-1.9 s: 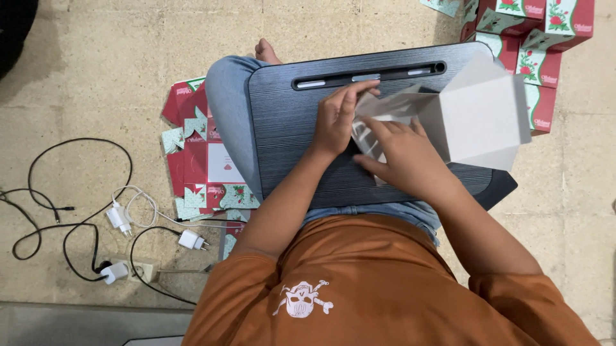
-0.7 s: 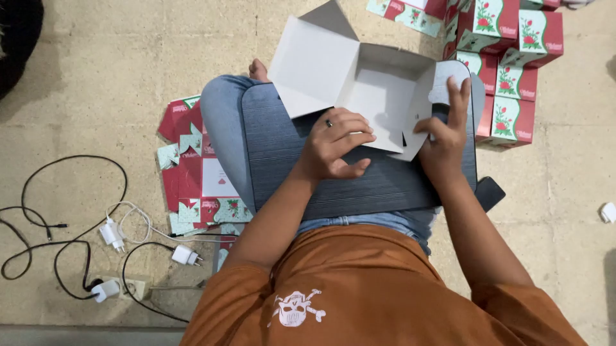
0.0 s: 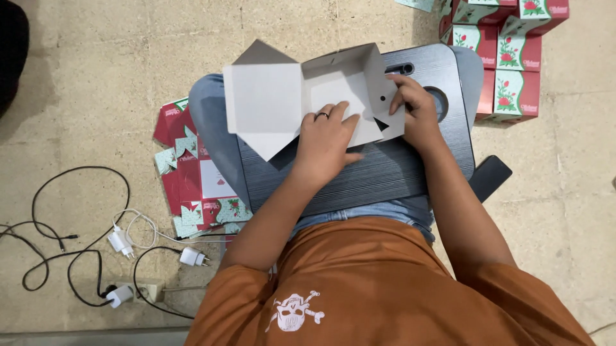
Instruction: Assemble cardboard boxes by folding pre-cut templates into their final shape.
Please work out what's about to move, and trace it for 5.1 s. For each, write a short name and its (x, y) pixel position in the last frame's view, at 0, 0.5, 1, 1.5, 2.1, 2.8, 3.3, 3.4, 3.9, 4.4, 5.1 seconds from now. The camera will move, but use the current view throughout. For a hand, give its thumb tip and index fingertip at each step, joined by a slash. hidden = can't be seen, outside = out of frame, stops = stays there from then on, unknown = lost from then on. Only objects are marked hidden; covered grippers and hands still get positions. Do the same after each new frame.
red and mint floral cardboard box: (332, 96) (322, 97) (321, 95) (324, 93) (325, 89) (328, 89) (327, 89) (326, 90) (335, 78) (345, 74) (361, 86)
left hand: (362, 152)/(357, 117) (353, 122)/(354, 118) (357, 107)/(355, 119) (367, 100)/(350, 127) (361, 120)/(355, 94) (324, 124)/(323, 122) (325, 134)/(329, 129) (324, 127)/(328, 122) (352, 121)/(356, 97) (349, 139)/(337, 131) (327, 88)/(327, 77)
right hand: (383, 100)/(391, 114) (394, 119)/(375, 113) (366, 127)/(376, 125) (372, 114)/(381, 113) (368, 112)/(364, 106) (377, 101)/(373, 99) (372, 103)/(369, 102) (371, 104)/(368, 103) (366, 109)/(362, 108) (367, 112)/(362, 108) (412, 80)/(406, 65)

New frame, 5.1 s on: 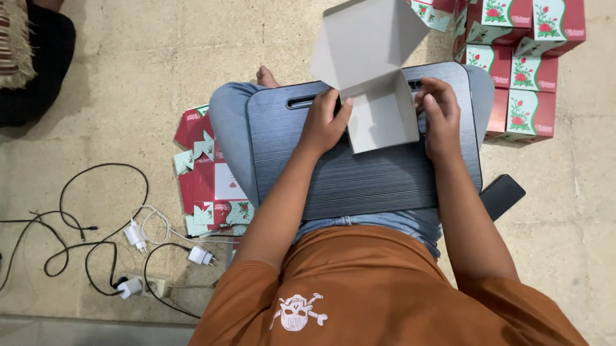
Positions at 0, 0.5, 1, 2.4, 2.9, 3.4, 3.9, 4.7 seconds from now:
red and mint floral cardboard box: (377, 101) (378, 101) (376, 101) (368, 122) (366, 120) (353, 125) (368, 147) (358, 153)
left hand: (344, 102)/(345, 91) (351, 101)/(349, 88) (350, 97)/(331, 63) (339, 97)/(339, 98) (339, 92)/(331, 101) (323, 84)/(328, 72) (330, 89)/(335, 74) (349, 95)/(352, 80)
right hand: (427, 97)/(423, 83) (409, 106)/(413, 97) (404, 105)/(418, 83) (384, 85)/(385, 89) (380, 91)/(384, 93) (374, 99)/(378, 102) (377, 91)/(378, 100) (368, 97)/(369, 96)

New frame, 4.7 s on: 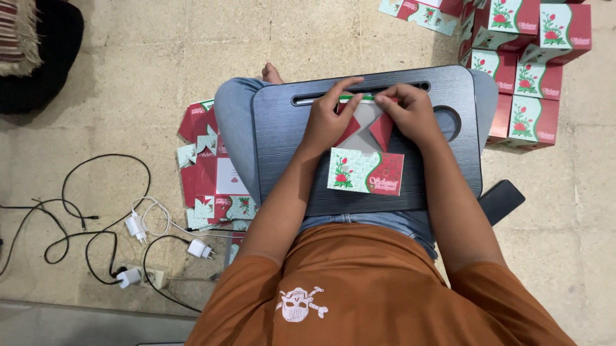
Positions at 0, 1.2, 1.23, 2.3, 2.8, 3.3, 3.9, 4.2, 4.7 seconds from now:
red and mint floral cardboard box: (366, 154) (365, 146) (365, 146) (374, 150) (379, 162) (375, 159) (380, 155) (378, 141) (381, 118)
left hand: (360, 95)/(363, 80) (349, 88)/(348, 96) (348, 88)/(348, 95) (346, 85)/(352, 96) (346, 87)/(343, 108) (345, 87)/(342, 111) (351, 88)/(344, 113) (354, 93)/(343, 112) (361, 103)/(347, 70)
right hand: (377, 97)/(378, 96) (389, 88)/(381, 85) (390, 87)/(382, 86) (402, 82)/(402, 104) (393, 82)/(394, 93) (401, 80)/(402, 102) (404, 76)/(401, 90) (414, 75)/(410, 95) (409, 75)/(407, 90)

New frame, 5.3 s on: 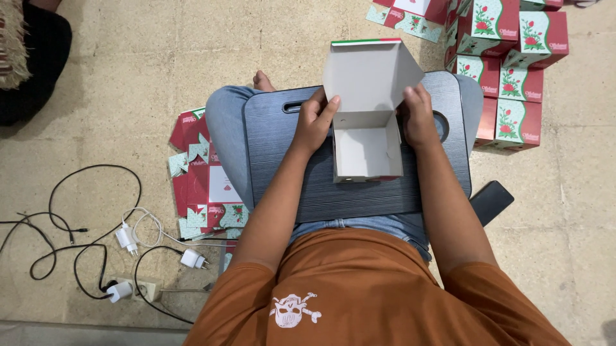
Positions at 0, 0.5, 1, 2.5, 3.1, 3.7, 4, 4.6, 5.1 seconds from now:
red and mint floral cardboard box: (368, 125) (355, 150) (354, 149) (375, 74) (358, 77) (358, 89) (361, 92) (364, 93) (357, 90)
left hand: (337, 95)/(344, 87) (345, 105)/(347, 86) (343, 103)/(344, 82) (369, 130)/(307, 65) (355, 120)/(314, 66) (364, 128)/(339, 88) (366, 137)/(343, 93) (367, 136)/(343, 96) (372, 138)/(315, 75)
right hand: (410, 89)/(394, 81) (429, 83)/(389, 90) (431, 78)/(389, 88) (403, 90)/(410, 71) (382, 103)/(390, 67) (400, 119)/(379, 76) (402, 119)/(380, 74) (405, 114)/(386, 72) (396, 113)/(379, 80)

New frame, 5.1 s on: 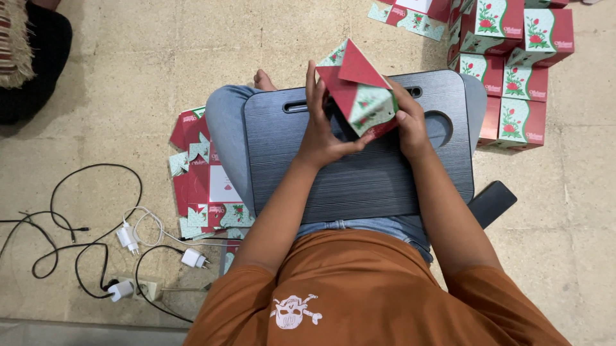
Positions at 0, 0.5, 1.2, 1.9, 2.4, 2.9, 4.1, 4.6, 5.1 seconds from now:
red and mint floral cardboard box: (358, 89) (374, 97) (375, 93) (348, 93) (344, 93) (346, 80) (412, 50) (552, 94) (530, 91)
left hand: (374, 138)/(315, 75) (372, 133)/(371, 101) (375, 138)/(359, 92) (343, 118)/(316, 69) (347, 121)/(305, 71) (315, 102)/(312, 75) (348, 109)/(348, 101) (350, 109)/(353, 107) (349, 111)/(353, 109)
right hand: (398, 112)/(380, 79) (400, 106)/(389, 76) (419, 98)/(391, 72) (388, 118)/(374, 81) (381, 131)/(367, 85) (360, 120)/(349, 106) (394, 87)/(435, 63) (524, 103)/(561, 107) (502, 102)/(536, 98)

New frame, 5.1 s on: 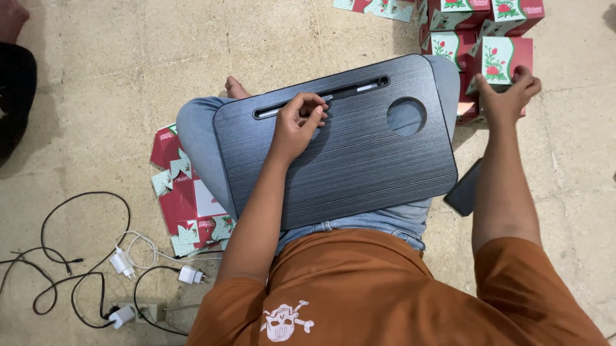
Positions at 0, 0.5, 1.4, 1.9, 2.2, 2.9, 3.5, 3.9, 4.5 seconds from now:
red and mint floral cardboard box: (503, 63) (507, 60) (510, 35) stops
flat red and mint box template: (208, 198) (208, 198) (208, 198) (208, 198) (208, 198) (208, 198) (185, 203) (183, 203) (141, 192)
left hand: (321, 108)/(324, 106) (320, 109)/(323, 105) (316, 109)/(320, 107) (316, 109)/(321, 108) (311, 111)/(315, 106) (195, 198)/(153, 219) (153, 213)/(154, 221) (147, 209)/(139, 209) (90, 189)/(91, 185)
right hand: (480, 77)/(514, 69) (485, 74)/(522, 65) (494, 56)/(520, 52) (490, 61)/(520, 55) (472, 92)/(481, 82) (339, 115)/(331, 94) (318, 92)/(315, 89) stops

